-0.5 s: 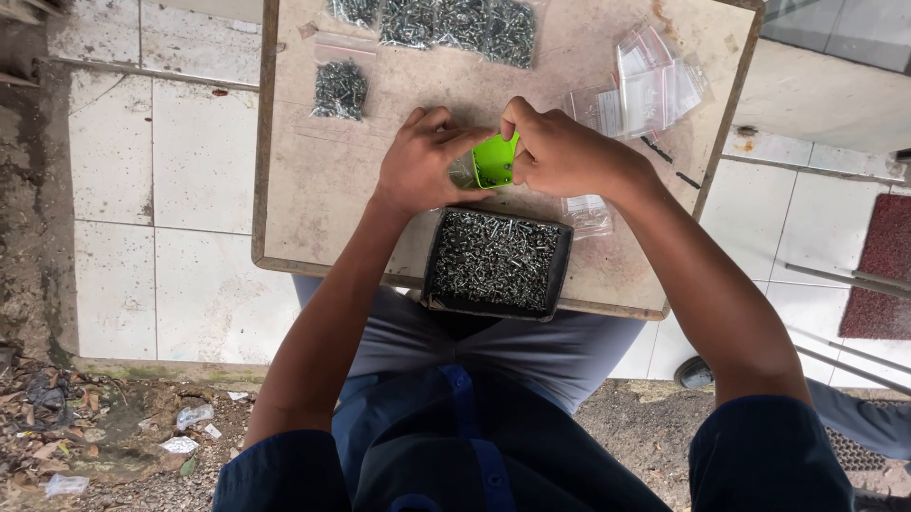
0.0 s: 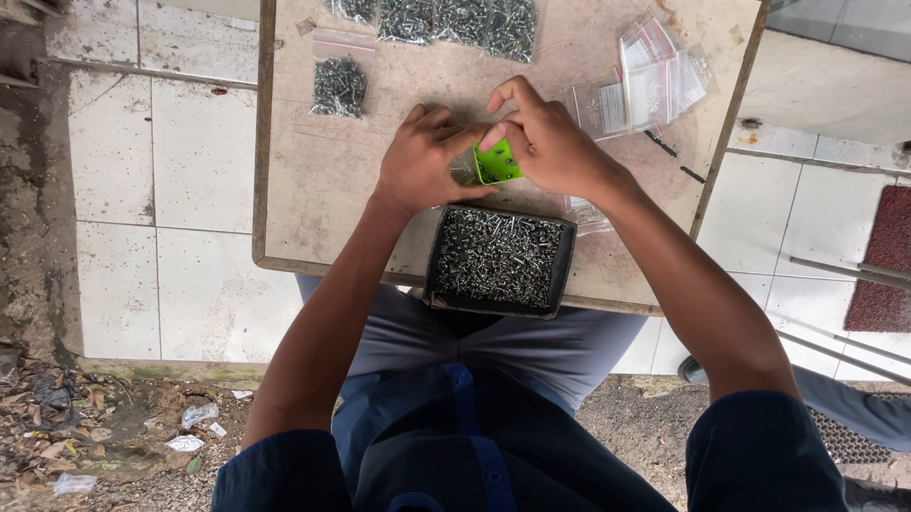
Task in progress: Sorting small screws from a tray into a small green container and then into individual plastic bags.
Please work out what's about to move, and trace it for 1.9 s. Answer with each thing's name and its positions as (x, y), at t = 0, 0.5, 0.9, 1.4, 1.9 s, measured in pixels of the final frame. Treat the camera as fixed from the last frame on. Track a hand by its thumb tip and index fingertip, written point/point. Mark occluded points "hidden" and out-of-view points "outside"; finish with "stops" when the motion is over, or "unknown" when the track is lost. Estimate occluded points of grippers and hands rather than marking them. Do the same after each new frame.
right hand: (504, 129)/(493, 114) (504, 138)/(507, 122) (514, 137)/(499, 117) (504, 151)/(494, 113) (502, 152)/(504, 107)

